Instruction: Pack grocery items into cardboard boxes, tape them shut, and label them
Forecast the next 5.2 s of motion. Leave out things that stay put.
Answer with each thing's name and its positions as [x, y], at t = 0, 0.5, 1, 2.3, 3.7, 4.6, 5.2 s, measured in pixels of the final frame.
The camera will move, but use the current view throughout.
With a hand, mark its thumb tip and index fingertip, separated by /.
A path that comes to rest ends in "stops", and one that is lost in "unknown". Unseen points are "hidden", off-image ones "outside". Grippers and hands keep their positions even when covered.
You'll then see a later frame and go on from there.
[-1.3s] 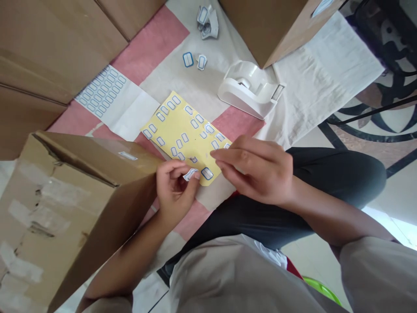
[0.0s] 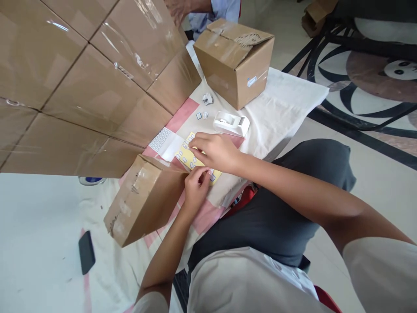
small taped cardboard box: [143, 198] [143, 198] [149, 188] [153, 190] stops
left hand: [209, 172]/[210, 172] [168, 178]/[165, 166] [140, 190]/[126, 177] [126, 186]/[126, 174] stops
right hand: [193, 148]/[192, 151] [186, 151]/[186, 152] [181, 166]/[182, 165] [171, 171]/[168, 174] [179, 186]/[168, 179] [170, 171]/[170, 175] [170, 175]/[169, 179]

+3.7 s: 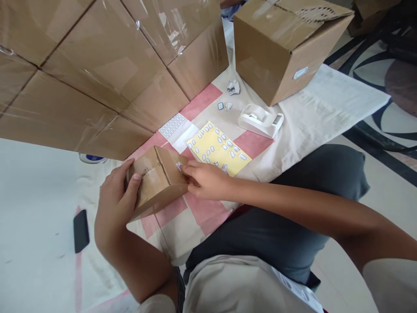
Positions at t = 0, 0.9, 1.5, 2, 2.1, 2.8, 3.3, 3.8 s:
right hand: [191, 182]/[179, 171] [183, 164]/[182, 168] [183, 169]/[181, 172] [191, 181]/[175, 174] [192, 176]/[178, 173] [195, 184]/[179, 167] [192, 180]/[176, 163] [194, 179]/[178, 165]

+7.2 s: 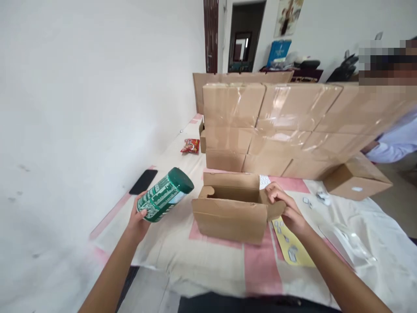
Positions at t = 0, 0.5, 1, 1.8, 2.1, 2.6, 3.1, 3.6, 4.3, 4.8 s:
long cardboard box with flaps: [233, 210] [239, 248] [243, 237] [245, 235] [247, 237] [249, 241] [242, 234] [239, 229] [243, 232] [234, 225]
green canister: [165, 196] [244, 219] [244, 240] [232, 236] [238, 240] [241, 244] [251, 244] [251, 244] [251, 244] hidden
left hand: [147, 208]/[147, 194] [215, 236]/[224, 196] [229, 251]/[242, 225] [211, 242]/[227, 221] [219, 239]/[237, 220] [219, 253]/[240, 227] [225, 220]/[231, 220] [214, 234]/[223, 225] [197, 261]/[210, 229] [209, 226]/[196, 199]
right hand: [276, 210]/[274, 205] [294, 269]/[295, 256] [298, 260]/[299, 253] [302, 255]/[298, 252] [301, 252]/[299, 252] [307, 261]/[303, 261] [304, 247]/[300, 248] [303, 247]/[298, 248] [283, 250]/[270, 243] [279, 228]/[278, 205]

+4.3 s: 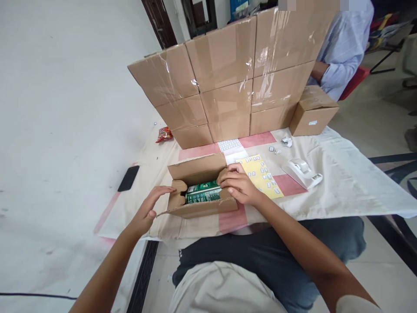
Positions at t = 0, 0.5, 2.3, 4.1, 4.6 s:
long cardboard box with flaps: [202, 187] [196, 188] [201, 192] [200, 192] [195, 192]
left hand: [152, 213]/[172, 192] [173, 191]/[161, 174] [169, 188]/[180, 187] unknown
right hand: [228, 188]/[220, 187] [228, 174]/[228, 156] [228, 175]/[225, 174] [233, 176]/[227, 173] [334, 169]/[326, 171]

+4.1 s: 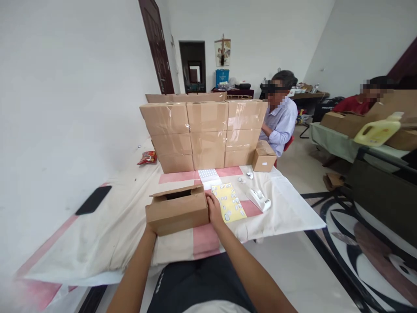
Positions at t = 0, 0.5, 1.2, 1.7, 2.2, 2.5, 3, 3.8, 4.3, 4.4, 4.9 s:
right hand: [209, 197]/[204, 194] [274, 193]/[271, 195] [265, 187]/[264, 191] [264, 182]/[265, 189] [268, 197]/[275, 199] [265, 200]/[274, 207] [262, 200]/[271, 209] [262, 201]/[276, 211] [259, 200]/[275, 210] [259, 200]/[275, 211] [269, 198]/[274, 214]

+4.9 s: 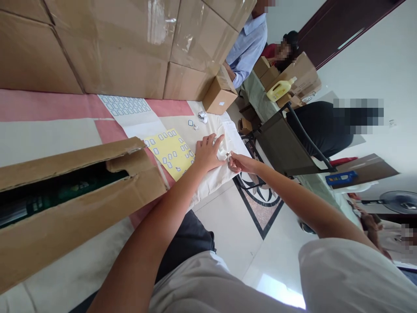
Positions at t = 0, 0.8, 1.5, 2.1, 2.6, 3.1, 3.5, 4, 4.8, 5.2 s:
strip of clear tape: hidden hidden hidden hidden hidden hidden hidden [228, 165] [231, 224] [145, 267]
left hand: [224, 160]/[223, 136] [224, 159]/[223, 136] [224, 160]/[223, 136] [224, 158]/[229, 143] [225, 157]/[228, 156] [225, 157]/[229, 157] [226, 157]/[229, 157] [226, 156]/[228, 157] [241, 239]/[244, 212] [143, 264]/[151, 261]
right hand: [229, 148]/[232, 164] [234, 148]/[229, 164] [230, 163]/[230, 165] [229, 167]/[230, 165] [227, 166]/[227, 166] [226, 166]/[226, 164] [227, 167]/[225, 166] [231, 171]/[232, 171] [228, 229]/[221, 230] [150, 274]/[154, 281]

